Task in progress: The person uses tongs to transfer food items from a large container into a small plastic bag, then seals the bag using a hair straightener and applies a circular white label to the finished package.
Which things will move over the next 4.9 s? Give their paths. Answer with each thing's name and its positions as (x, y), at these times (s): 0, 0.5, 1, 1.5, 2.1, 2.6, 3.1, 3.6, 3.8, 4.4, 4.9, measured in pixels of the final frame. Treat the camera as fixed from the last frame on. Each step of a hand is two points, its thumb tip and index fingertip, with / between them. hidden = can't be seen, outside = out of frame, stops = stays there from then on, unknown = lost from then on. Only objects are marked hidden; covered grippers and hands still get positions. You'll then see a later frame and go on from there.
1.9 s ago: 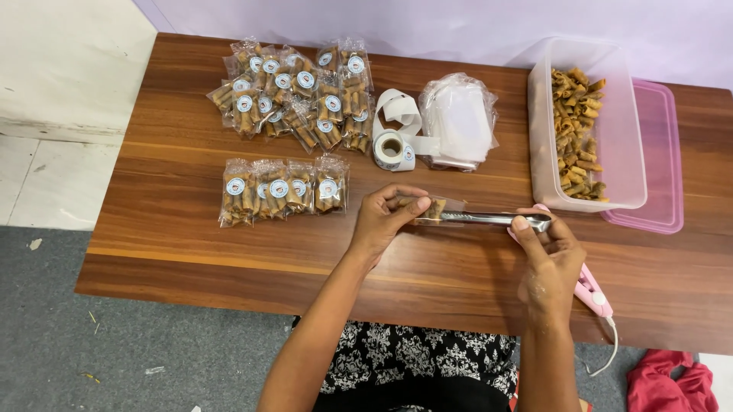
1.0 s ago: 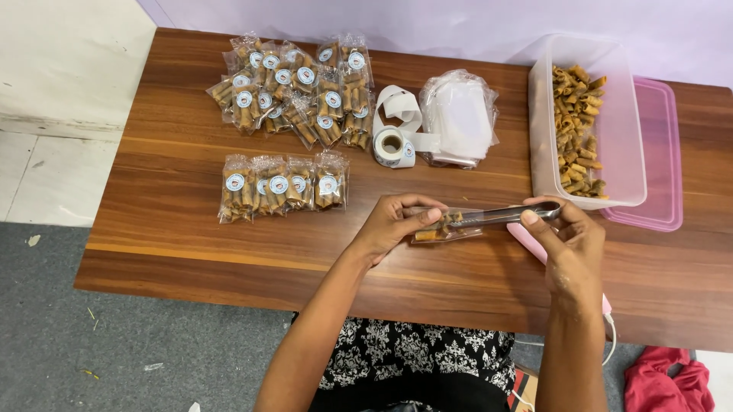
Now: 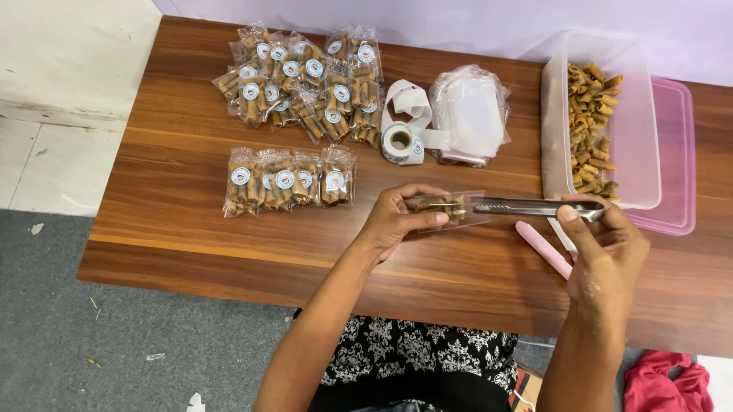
metal tongs: (533, 207) (508, 207) (504, 209) (536, 212) (526, 203) (517, 203) (510, 208) (507, 202) (513, 198) (580, 197) (658, 192)
small clear snack bag: (449, 211) (441, 219) (441, 220) (444, 215) (445, 216) (441, 215) (443, 224) (435, 220) (434, 218) (440, 211) (502, 238)
left hand: (444, 223)/(444, 197) (442, 216)/(444, 199) (444, 214)/(443, 201) (443, 209)/(439, 197) (445, 211)/(439, 199) (444, 210)/(439, 196) (451, 219)/(454, 202) (446, 208)/(446, 196) (441, 200)/(443, 191) (450, 189)/(448, 180) (511, 216)/(510, 208)
right hand: (558, 210)/(570, 196) (533, 207)/(541, 195) (528, 209)/(536, 198) (563, 213)/(576, 199) (550, 204)/(558, 198) (543, 201)/(548, 195) (533, 206)/(540, 192) (529, 202)/(538, 190) (534, 201)/(545, 189) (606, 211)/(626, 199) (653, 207)/(695, 210)

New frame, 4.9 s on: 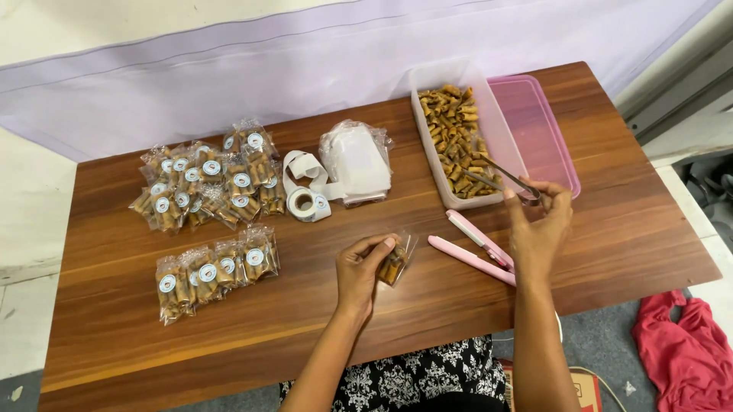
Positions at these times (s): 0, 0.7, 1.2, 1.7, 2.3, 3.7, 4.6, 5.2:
small clear snack bag: (395, 261) (351, 275) (344, 269) (336, 264) (342, 265) stops
left hand: (395, 240)/(394, 233) (343, 261)/(341, 255) (337, 263)/(332, 256) (335, 253)/(323, 240) (338, 258)/(327, 253) (334, 244)/(332, 236) stops
right hand: (506, 192)/(533, 185) (386, 257)/(393, 238) (359, 258)/(363, 249) (345, 265)/(350, 239) (352, 250)/(357, 240) (356, 239)/(360, 234) stops

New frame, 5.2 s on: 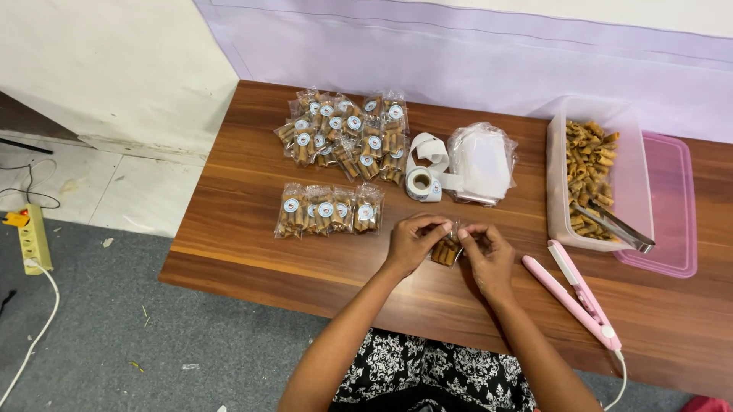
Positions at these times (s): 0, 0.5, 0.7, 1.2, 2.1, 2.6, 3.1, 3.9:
right hand: (463, 230)/(467, 228) (466, 227)/(470, 224) (465, 227)/(469, 224) (466, 227)/(469, 225) (459, 229)/(465, 225) (473, 222)/(478, 217) (459, 229)/(464, 224) (463, 225)/(466, 220)

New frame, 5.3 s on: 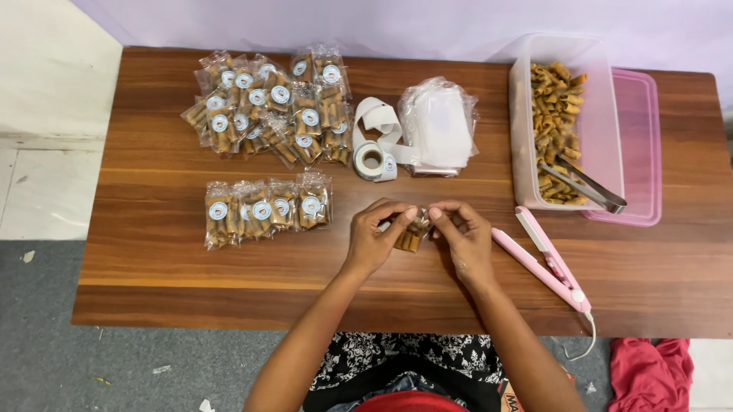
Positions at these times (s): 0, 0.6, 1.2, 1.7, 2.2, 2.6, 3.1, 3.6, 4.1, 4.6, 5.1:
small clear snack bag: (412, 231) (421, 233) (418, 233) (408, 231) (409, 232) (409, 234) (409, 235) (409, 235) (407, 231) (405, 226) (429, 217)
pink hair straightener: (544, 261) (561, 259) (553, 258) (487, 247) (474, 243) (473, 244) (474, 243) (474, 244) (505, 230) stops
left hand: (413, 213)/(414, 208) (419, 215)/(421, 214) (417, 213)/(418, 212) (413, 212)/(414, 208) (414, 213)/(416, 208) (413, 213)/(414, 208) (414, 215)/(415, 210) (414, 216)/(414, 210) (407, 211)/(407, 205) (402, 206)/(398, 199) (419, 232)/(422, 221)
right hand: (434, 210)/(434, 203) (526, 244)/(557, 220) (534, 265)/(558, 242) (478, 266)/(482, 233) (461, 254)/(466, 226) (458, 251)/(463, 227) (462, 249)/(465, 229) (463, 250)/(467, 228) (486, 237)/(511, 213) (458, 237)/(477, 228) (428, 228)/(442, 214)

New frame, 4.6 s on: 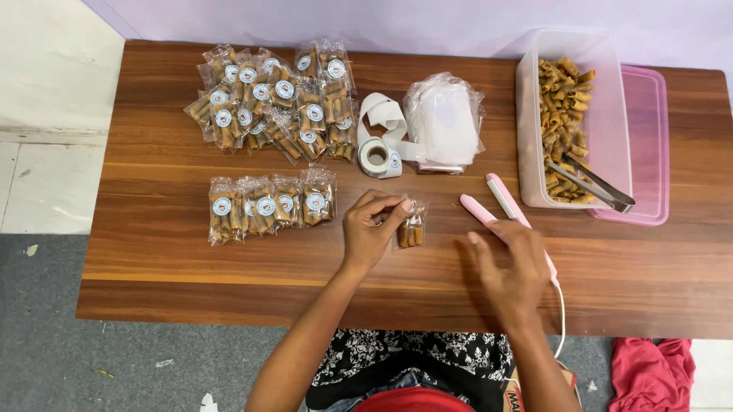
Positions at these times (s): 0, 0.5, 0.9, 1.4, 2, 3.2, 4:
small clear snack bag: (411, 225) (437, 216) (434, 225) (418, 221) (422, 221) (410, 216) (410, 218)
pink hair straightener: (513, 229) (513, 230) (513, 230) (513, 230) (517, 227) (470, 244) (470, 245)
left hand: (409, 205)/(404, 198) (427, 232)/(429, 220) (427, 226)/(422, 210) (437, 234)/(430, 209) (434, 230)/(421, 209) stops
right hand: (465, 237)/(484, 228) (435, 227)/(449, 213) (437, 231)/(443, 222) (444, 223)/(448, 219) (497, 237)/(531, 213) (465, 252)/(468, 230) (464, 253)/(467, 233)

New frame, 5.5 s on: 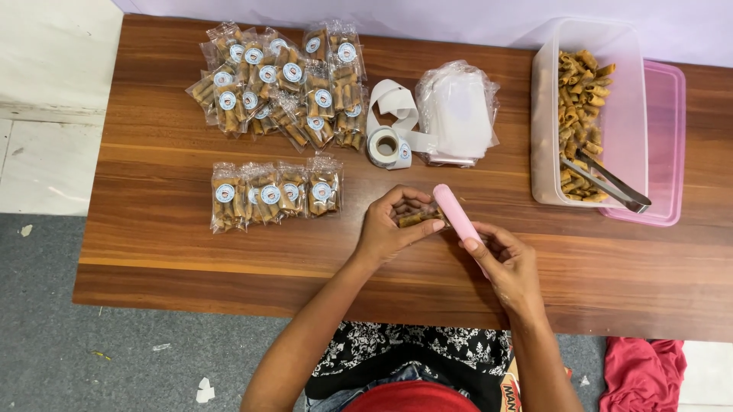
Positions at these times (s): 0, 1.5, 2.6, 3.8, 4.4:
small clear snack bag: (424, 214) (420, 216) (427, 231) stops
pink hair straightener: (468, 233) (541, 239) (550, 248) stops
roll of round white labels: (387, 148) (387, 148) (387, 148) (400, 156) (397, 156)
left hand: (442, 227)/(427, 198) (422, 213)/(410, 203) (429, 231)/(413, 212) (408, 174)/(398, 158) (400, 156)/(394, 153)
right hand: (467, 240)/(472, 222) (532, 246)/(557, 230) (431, 246)/(439, 232) (411, 168)/(418, 145) (404, 171)/(409, 151)

